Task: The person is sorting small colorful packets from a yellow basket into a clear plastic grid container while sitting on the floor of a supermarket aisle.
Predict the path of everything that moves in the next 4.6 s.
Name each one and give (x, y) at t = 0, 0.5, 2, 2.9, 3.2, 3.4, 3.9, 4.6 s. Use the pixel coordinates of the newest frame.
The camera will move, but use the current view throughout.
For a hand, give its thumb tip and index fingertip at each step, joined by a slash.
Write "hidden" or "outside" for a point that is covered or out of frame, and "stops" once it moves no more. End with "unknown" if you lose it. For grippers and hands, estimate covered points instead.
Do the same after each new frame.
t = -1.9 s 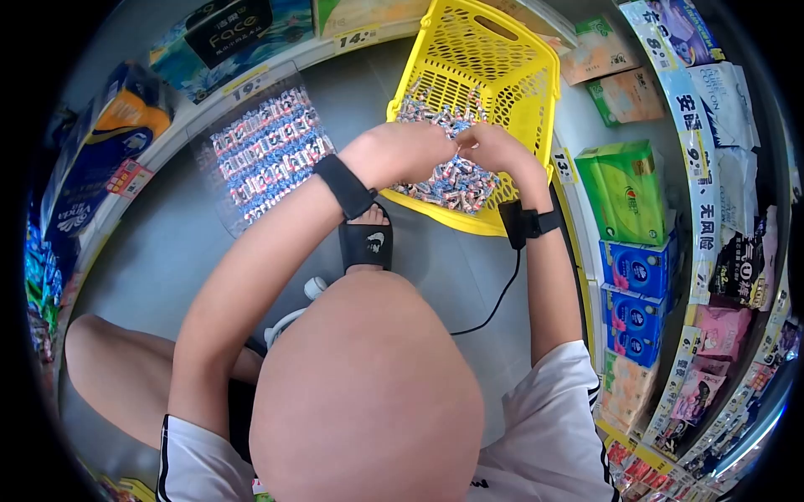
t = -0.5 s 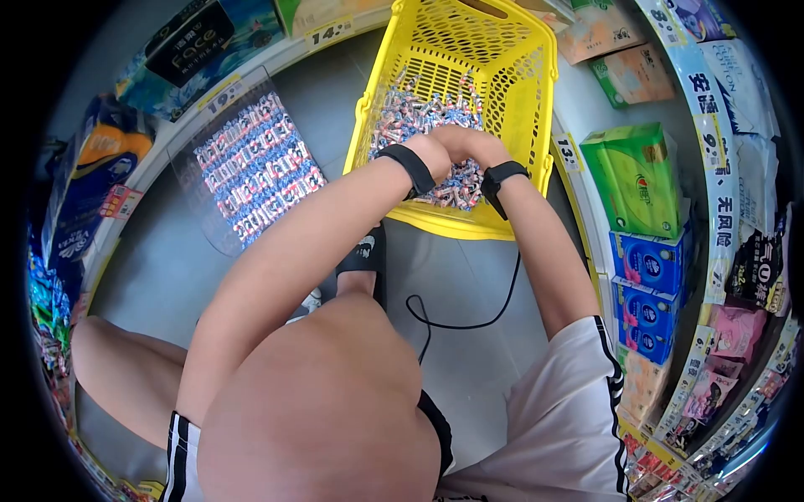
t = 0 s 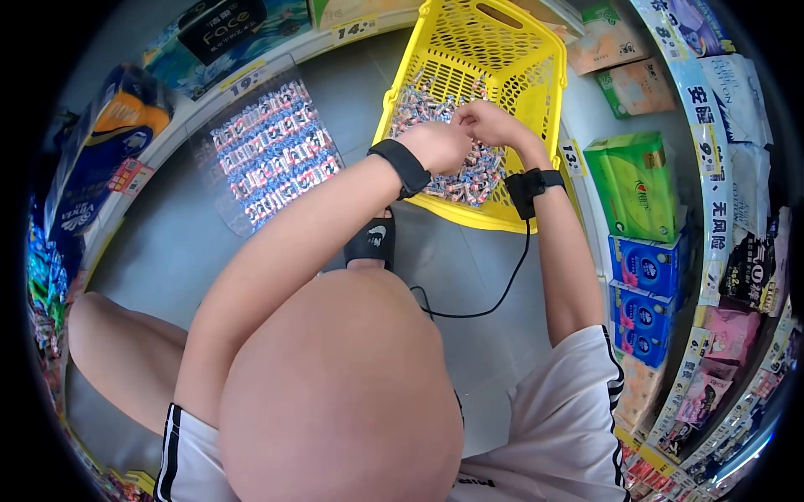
small blue-and-white wrapped candy: (462, 122) (433, 89) (232, 188) (232, 186) (233, 186) (233, 184) (235, 184) hidden
left hand: (433, 161)/(439, 159) (415, 109)/(420, 95) (257, 213)/(235, 188) (269, 213)/(237, 194) (272, 211)/(240, 193) (272, 207)/(242, 192) (272, 203)/(242, 190) (296, 151)/(295, 142)
right hand: (459, 131)/(455, 131) (431, 82)/(429, 81) (234, 180)/(229, 177) (236, 182)/(229, 173) (237, 182)/(230, 175) (238, 180)/(230, 175) (244, 176)/(233, 171) (280, 111)/(274, 103)

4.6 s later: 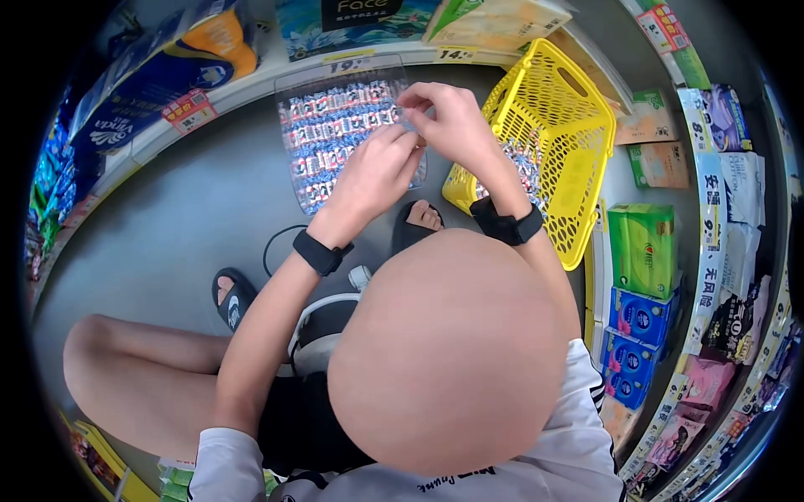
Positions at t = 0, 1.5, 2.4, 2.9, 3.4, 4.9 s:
small blue-and-white wrapped candy: hidden hidden (516, 177) (525, 166) (528, 147) (317, 152)
left hand: (421, 148)/(420, 140) (486, 210)/(482, 195) (487, 202)/(482, 192) (499, 182)/(502, 176) (502, 157)/(515, 144) (321, 169)/(311, 153)
right hand: (417, 107)/(410, 98) (494, 193)/(486, 189) (519, 185)/(497, 180) (525, 174)/(514, 164) (522, 149)/(519, 140) (318, 151)/(317, 137)

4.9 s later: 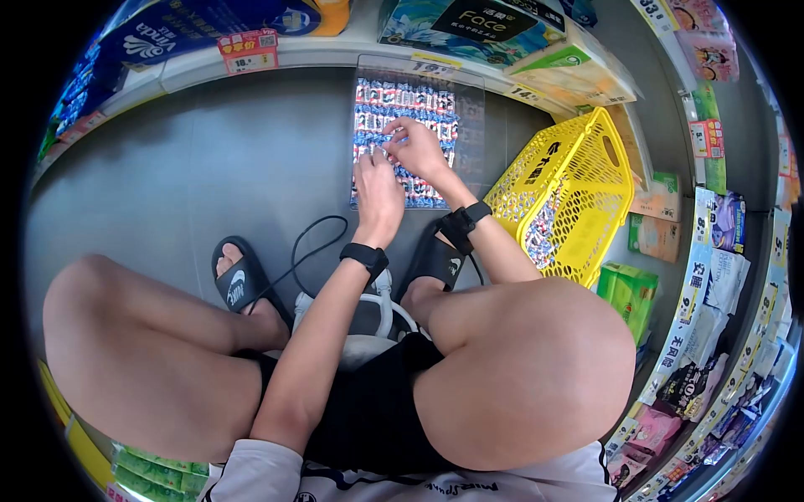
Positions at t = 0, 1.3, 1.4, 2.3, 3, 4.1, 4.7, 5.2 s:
small blue-and-white wrapped candy: (384, 147) (370, 144) (371, 145) (368, 148) (367, 150) hidden hidden hidden
left hand: (387, 167)/(381, 147) (387, 190)/(376, 155) (389, 189)/(374, 156) (398, 183)/(373, 155) (401, 184)/(370, 155) (418, 176)/(394, 152) (405, 182)/(378, 156) (404, 185)/(378, 164)
right hand: (384, 145)/(386, 130) (374, 144)/(377, 131) (374, 145)/(375, 135) (370, 147)/(370, 138) (378, 147)/(370, 138) (441, 159)/(424, 143) (430, 182)/(421, 169) (427, 184)/(419, 173)

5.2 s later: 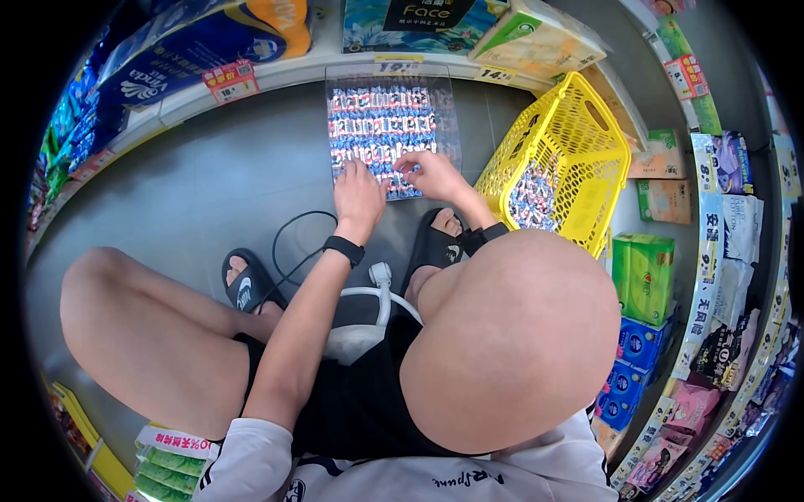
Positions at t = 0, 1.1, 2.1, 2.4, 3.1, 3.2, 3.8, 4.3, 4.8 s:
left hand: (388, 178)/(361, 162) (385, 178)/(361, 162) (384, 178)/(362, 159) (391, 168)/(377, 156) (515, 190)/(534, 188) (522, 194)/(540, 196) (520, 210)/(518, 209) stops
right hand: (407, 173)/(398, 163) (406, 176)/(399, 168) (407, 177)/(399, 169) (412, 162)/(401, 155) (537, 171)/(533, 164) (541, 181)/(535, 173) (526, 197)/(516, 188) (520, 212)/(506, 195) (524, 205)/(517, 196)

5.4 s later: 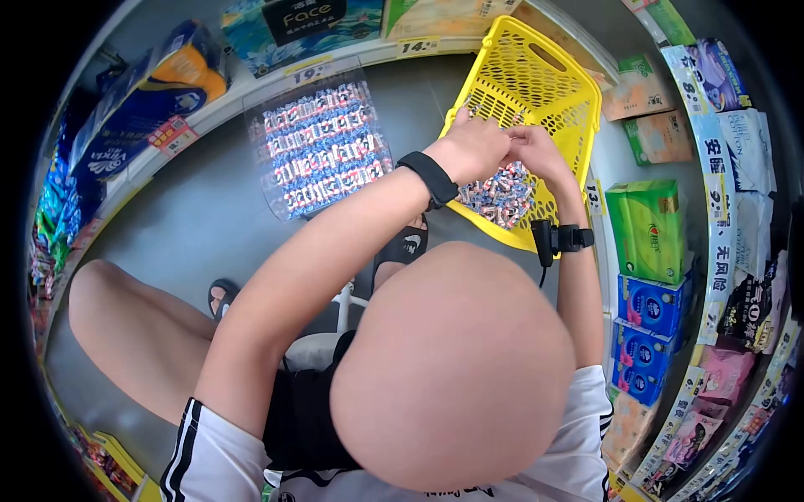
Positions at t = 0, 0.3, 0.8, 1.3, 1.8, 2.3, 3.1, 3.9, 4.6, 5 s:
small blue-and-white wrapped candy: hidden hidden (361, 128) (315, 142) (288, 154) (287, 159) (292, 165) (290, 164) hidden hidden
left hand: (483, 158)/(491, 154) (465, 138)/(468, 122) (352, 138)/(341, 125) (314, 154)/(301, 141) (302, 185)/(282, 162) (304, 189)/(283, 171) (317, 186)/(290, 171) (320, 184)/(291, 168) stops
right hand: (499, 142)/(492, 139) (471, 129)/(467, 124) (363, 133)/(358, 123) (316, 148)/(323, 135) (292, 156)/(295, 145) (290, 160)/(293, 148) (294, 163)/(295, 157) (290, 159)/(296, 154) (328, 156)/(328, 151) (337, 157)/(338, 151)

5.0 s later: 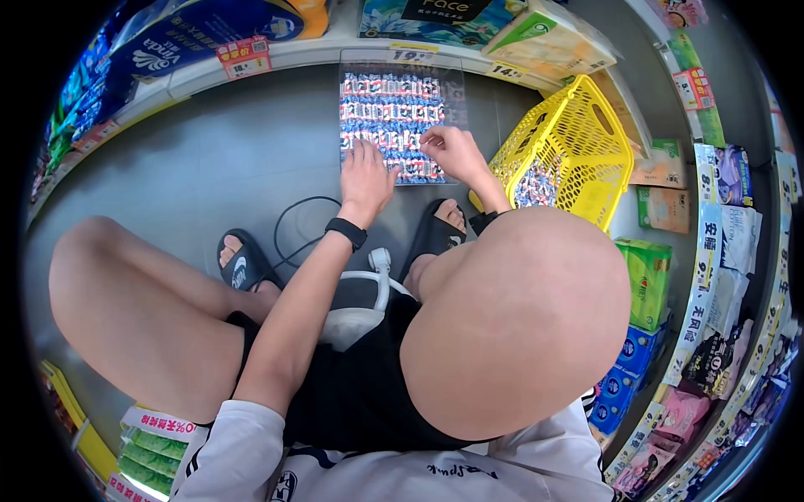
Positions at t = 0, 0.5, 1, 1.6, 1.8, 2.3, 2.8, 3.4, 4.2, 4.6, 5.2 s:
left hand: (398, 165)/(372, 140) (396, 164)/(365, 142) (393, 167)/(368, 144) (392, 166)/(368, 143) (391, 165)/(368, 144) (389, 167)/(365, 146) (387, 167)/(366, 142) (385, 164)/(369, 139) (528, 171)/(526, 165) (537, 196)/(536, 190) (538, 210)/(541, 219)
right hand: (424, 145)/(424, 139) (425, 148)/(425, 142) (423, 150)/(424, 144) (405, 149)/(395, 138) (391, 145)/(375, 133) (381, 139)/(360, 128) (376, 138)/(359, 128) (384, 137)/(370, 128) (540, 167)/(536, 161) (546, 197)/(546, 185) (538, 219)/(526, 208)

